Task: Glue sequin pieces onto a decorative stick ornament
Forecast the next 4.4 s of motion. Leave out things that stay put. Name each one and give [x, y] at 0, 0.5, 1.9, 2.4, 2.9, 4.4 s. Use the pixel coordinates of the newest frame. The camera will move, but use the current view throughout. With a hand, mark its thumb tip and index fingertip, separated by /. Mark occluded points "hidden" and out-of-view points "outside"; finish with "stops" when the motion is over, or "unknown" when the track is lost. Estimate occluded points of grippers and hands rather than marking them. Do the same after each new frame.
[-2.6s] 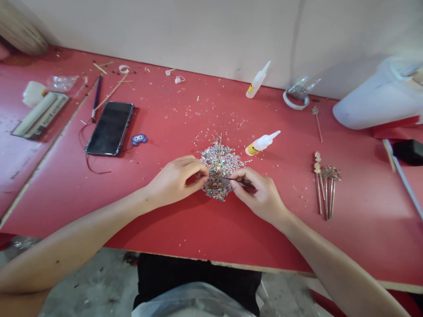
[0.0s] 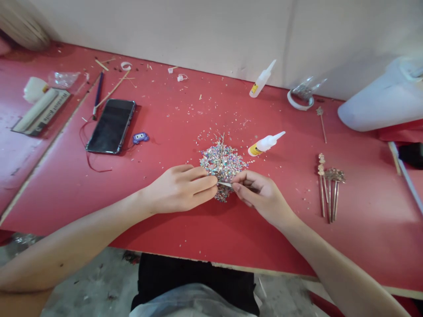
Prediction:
metal tweezers: [235, 186] [241, 184] [245, 192] [255, 182] [244, 179] [245, 178]
left hand: [210, 188]/[212, 191] [207, 188]/[209, 192] [211, 191]/[212, 192] [202, 170]/[204, 169] [207, 194]/[206, 195] [209, 181]/[209, 184]
right hand: [232, 183]/[233, 187] [239, 185]/[238, 184] [242, 195]/[238, 198] [248, 179]/[246, 179] [237, 181]/[236, 181] [240, 178]/[240, 181]

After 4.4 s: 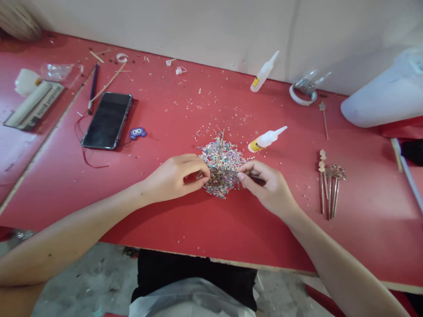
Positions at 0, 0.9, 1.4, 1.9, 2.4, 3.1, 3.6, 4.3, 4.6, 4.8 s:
metal tweezers: [245, 174] [240, 178] [237, 179] [240, 172] [225, 182] [258, 161] [238, 184] stops
decorative metal stick ornament: [220, 156] [220, 156] [220, 156] [220, 156] [220, 156] [225, 147] [209, 157] [205, 163] stops
left hand: [207, 177]/[208, 180] [211, 181]/[211, 183] [214, 176]/[213, 180] [210, 171]/[210, 173] [205, 165]/[206, 166] [204, 163]/[204, 164] [203, 163]/[203, 164] [205, 167]/[206, 170] stops
right hand: [239, 175]/[240, 177] [232, 180]/[233, 180] [231, 178]/[232, 179] [238, 174]/[235, 174] [220, 186]/[224, 184] [252, 159]/[261, 178] [233, 189]/[228, 183] [234, 185]/[232, 178] [235, 182]/[236, 181] [234, 184]/[235, 183]

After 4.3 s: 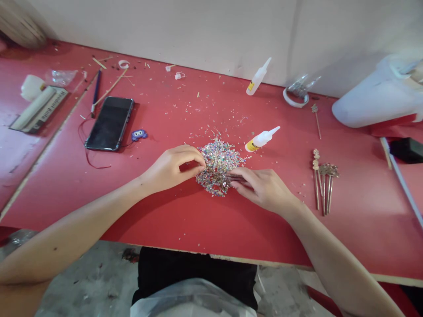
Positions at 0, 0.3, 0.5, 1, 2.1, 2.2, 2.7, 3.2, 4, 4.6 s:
right hand: [232, 183]/[230, 177] [233, 181]/[234, 180] [232, 182]/[233, 182] [232, 182]/[232, 183] [232, 180]/[232, 181] [232, 181]/[232, 182] [231, 182]/[231, 183] [232, 181]/[232, 183] [230, 184]/[230, 185] [232, 182]/[232, 186]

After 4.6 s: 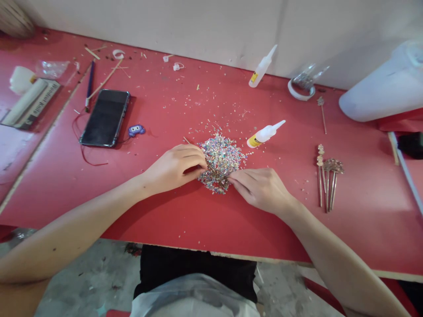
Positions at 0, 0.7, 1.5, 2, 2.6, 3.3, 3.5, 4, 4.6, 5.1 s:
metal tweezers: [234, 179] [241, 163] [242, 189] [243, 189] [243, 189] [242, 190] [242, 190] [241, 191] stops
left hand: [206, 169]/[206, 171] [206, 169]/[206, 171] [206, 168]/[205, 170] [206, 168]/[205, 170] [207, 172]/[207, 175] [207, 194]/[206, 198] [209, 200]/[205, 203] [208, 194]/[206, 195] [215, 196]/[213, 194] [217, 195]/[214, 194]
right hand: [233, 179]/[233, 183] [241, 168]/[232, 158] [236, 194]/[234, 192] [237, 194]/[236, 194] [237, 194]/[236, 195] [235, 195]/[235, 195] [235, 195]/[235, 195] [235, 196]/[234, 197] [232, 194]/[231, 196] [230, 194]/[231, 196]

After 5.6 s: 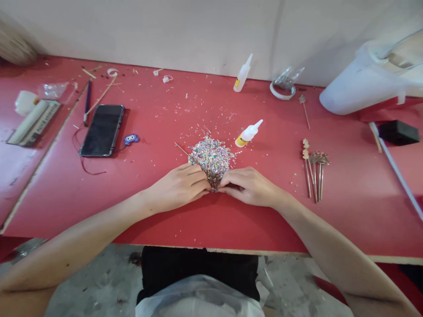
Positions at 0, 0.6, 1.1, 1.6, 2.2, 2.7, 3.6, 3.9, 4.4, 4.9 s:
metal tweezers: [229, 187] [225, 177] [226, 175] [228, 175] [231, 169] [229, 173] stops
left hand: [208, 190]/[208, 189] [207, 173]/[204, 176] [207, 171]/[204, 174] [208, 169]/[205, 173] [210, 164]/[208, 169] [209, 169]/[209, 170] [209, 169]/[208, 171] [209, 170]/[210, 171] [210, 180]/[211, 169] [208, 178]/[211, 172]
right hand: [221, 189]/[222, 191] [222, 181]/[223, 180] [222, 178]/[224, 176] [222, 177]/[224, 176] [226, 173]/[225, 169] [224, 175]/[224, 173] [224, 176]/[225, 176] [225, 176]/[227, 177] [222, 174]/[226, 178] [221, 177]/[225, 181]

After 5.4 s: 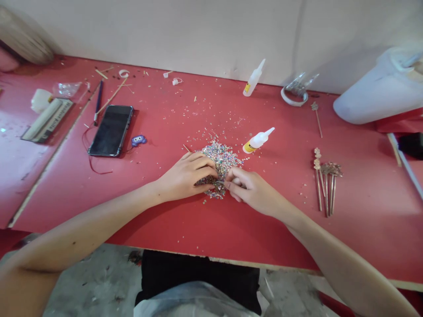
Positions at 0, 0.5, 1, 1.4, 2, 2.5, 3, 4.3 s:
metal tweezers: [232, 183] [231, 184] [232, 183] [238, 177] [237, 177] [238, 172] [237, 172] [231, 176]
decorative metal stick ornament: [201, 164] [201, 165] [201, 165] [199, 165] [196, 169] [199, 179] [197, 197] [201, 188]
left hand: [213, 183]/[215, 178] [213, 183]/[216, 178] [213, 183]/[217, 177] [215, 184]/[215, 176] [216, 180]/[216, 171] [215, 184]/[219, 178] [221, 185]/[219, 184] [221, 173]/[214, 173]
right hand: [225, 185]/[231, 188] [225, 185]/[231, 188] [226, 185]/[232, 187] [228, 179]/[230, 182] [226, 177]/[234, 185] [227, 171]/[231, 179] [226, 173]/[230, 178] [227, 176]/[228, 175]

